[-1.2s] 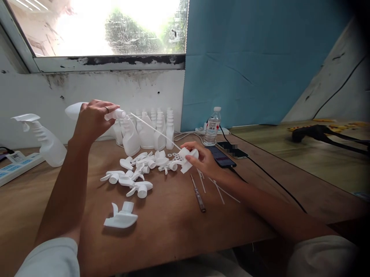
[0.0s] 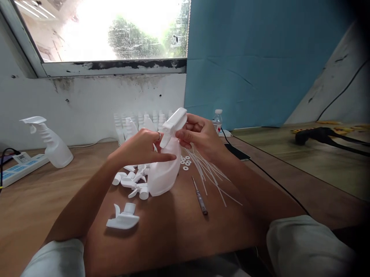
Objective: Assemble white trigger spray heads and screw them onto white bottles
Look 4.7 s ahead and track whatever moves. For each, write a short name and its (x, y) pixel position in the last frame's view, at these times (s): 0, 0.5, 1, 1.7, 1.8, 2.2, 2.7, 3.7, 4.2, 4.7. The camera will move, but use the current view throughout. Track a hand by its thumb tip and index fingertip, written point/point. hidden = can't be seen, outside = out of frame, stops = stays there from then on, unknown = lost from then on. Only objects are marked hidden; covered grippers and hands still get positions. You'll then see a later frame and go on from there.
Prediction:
white trigger spray head: (173, 125) (165, 128) (163, 127) (163, 130) (164, 130) (162, 130) (162, 131) (163, 132) (172, 131) (183, 120)
white plastic bottle: (164, 169) (170, 171) (167, 170) (167, 172) (167, 172) (166, 172) (166, 172) (166, 173) (174, 173) (173, 172)
left hand: (173, 158)/(157, 154) (166, 151)/(162, 139) (161, 130)/(161, 123) (157, 130)/(161, 122) (157, 130)/(161, 123) (157, 130)/(162, 123) (156, 131)/(160, 124) (157, 131)/(161, 125) (124, 164)/(137, 147) unknown
right hand: (175, 132)/(176, 129) (169, 138)/(172, 134) (168, 143)/(162, 130) (167, 142)/(161, 143) (165, 142)/(161, 142) (165, 141)/(161, 140) (166, 141)/(161, 140) (161, 142)/(162, 139) (166, 154)/(157, 147) (172, 140)/(163, 134)

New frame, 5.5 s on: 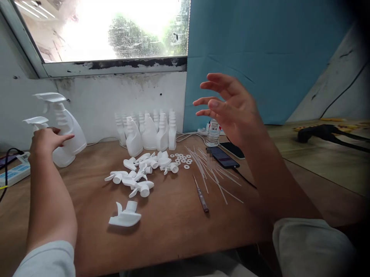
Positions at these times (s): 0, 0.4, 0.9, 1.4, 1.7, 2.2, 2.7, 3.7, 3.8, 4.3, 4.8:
white trigger spray head: (53, 100) (62, 118) (50, 121) stops
white plastic bottle: (72, 132) (74, 146) (70, 147) (73, 148) stops
white trigger spray head: (143, 188) (143, 188) (143, 188) (143, 188) (144, 187) (154, 192) (174, 183) (174, 185) stops
small white ring gasket: (187, 166) (187, 166) (187, 166) (187, 166) (187, 166) (187, 166) (181, 168) (178, 174) (178, 175) hidden hidden
left hand: (77, 136)/(63, 132) (81, 148)/(70, 150) (82, 147)/(60, 151) unknown
right hand: (208, 103)/(209, 79) (212, 101)/(212, 83) (208, 104)/(206, 89) (194, 117)/(191, 107) (185, 156)/(185, 158) (188, 167)/(185, 167) (184, 170)/(184, 171) (184, 180)/(181, 183) (183, 180)/(181, 183) (181, 179)/(179, 183) (183, 180)/(181, 179)

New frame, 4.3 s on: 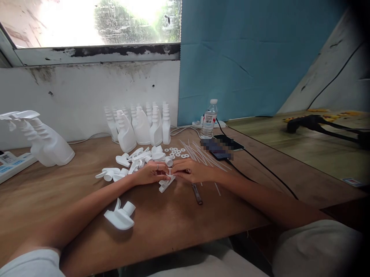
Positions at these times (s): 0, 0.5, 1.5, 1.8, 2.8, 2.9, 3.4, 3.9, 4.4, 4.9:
white trigger spray head: (167, 182) (167, 181) (168, 179) (168, 179) (168, 180) (168, 180) (168, 180) (168, 181) (167, 168) (180, 162)
thin white dip tube: hidden hidden (200, 157) (197, 149) (189, 148) (187, 148) (183, 155) (172, 162) (152, 118) (147, 114)
left hand: (169, 179)/(168, 178) (170, 179)/(168, 177) (171, 180)/(173, 171) (171, 180)/(173, 171) (171, 181)/(174, 171) (171, 181)/(175, 171) (171, 180)/(174, 172) (171, 181)/(174, 173) (169, 163)/(169, 163) (155, 141)/(156, 141)
right hand: (175, 174)/(173, 178) (177, 175)/(175, 173) (200, 162)/(206, 162) (197, 151)/(202, 153) (175, 166)/(171, 169) (175, 166)/(171, 169) (176, 167)/(173, 171) (173, 167)/(172, 173) (178, 161)/(172, 147) (179, 164)/(172, 153)

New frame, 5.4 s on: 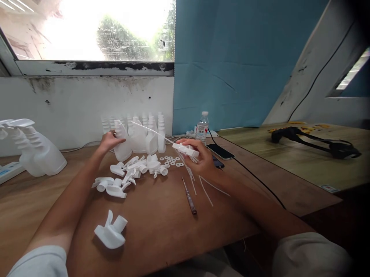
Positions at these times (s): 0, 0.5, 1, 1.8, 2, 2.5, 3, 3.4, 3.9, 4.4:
white trigger spray head: (187, 152) (186, 152) (186, 154) (197, 95) (168, 112) (149, 134) (147, 136) stops
white plastic bottle: (121, 144) (108, 128) (104, 125) (125, 141) (135, 160) (153, 175) (151, 179) stops
thin white dip tube: (153, 132) (152, 133) (152, 135) (164, 123) hidden hidden hidden hidden hidden hidden
left hand: (126, 140)/(120, 133) (117, 130)/(121, 122) (113, 127)/(118, 119) (124, 148)/(132, 137) (139, 163)/(140, 152) (145, 175)/(147, 163) (137, 136)/(139, 132) stops
right hand: (184, 157)/(184, 145) (184, 158)/(184, 147) (185, 159)/(184, 148) (190, 110)/(188, 103) (168, 126)/(167, 118) (152, 144)/(150, 141) (155, 142)/(145, 145) (145, 150)/(144, 143) (144, 148)/(144, 149) (147, 150)/(145, 147)

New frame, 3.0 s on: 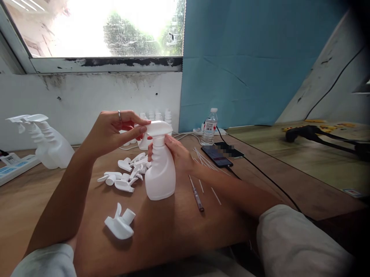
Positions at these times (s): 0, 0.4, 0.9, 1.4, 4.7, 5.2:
white trigger spray head: (158, 130) (158, 131) (157, 131) (157, 132) (52, 119) (52, 119)
white plastic bottle: (160, 174) (161, 175) (161, 176) (160, 177) (73, 148) (73, 148)
left hand: (147, 131)/(148, 127) (147, 132)/(148, 129) (147, 132)/(147, 129) (147, 132)/(148, 130) (118, 188)/(128, 178) (132, 221)/(141, 214)
right hand: (164, 138)/(154, 140) (154, 145)/(153, 139) (154, 143)/(152, 144) (156, 145)/(154, 142) (183, 144)/(181, 143) (188, 170)/(189, 163)

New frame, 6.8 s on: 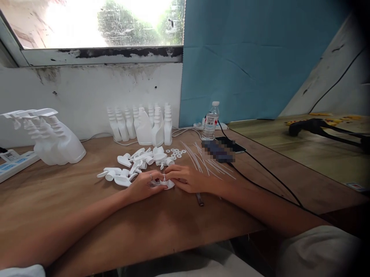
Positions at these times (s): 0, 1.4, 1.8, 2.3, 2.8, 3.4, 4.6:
thin white dip tube: hidden hidden (192, 156) (190, 145) (178, 147) (186, 137) (161, 157)
left hand: (165, 187)/(164, 182) (165, 188)/(167, 182) (165, 188)/(165, 181) (166, 189)/(166, 174) (169, 189)/(169, 178) (168, 188)/(169, 177) (168, 180)/(165, 175)
right hand: (173, 180)/(165, 183) (190, 157)/(186, 160) (191, 163)/(199, 166) (189, 149)/(191, 152) (173, 169)/(172, 171) (169, 169)/(170, 172) (168, 173)/(165, 169)

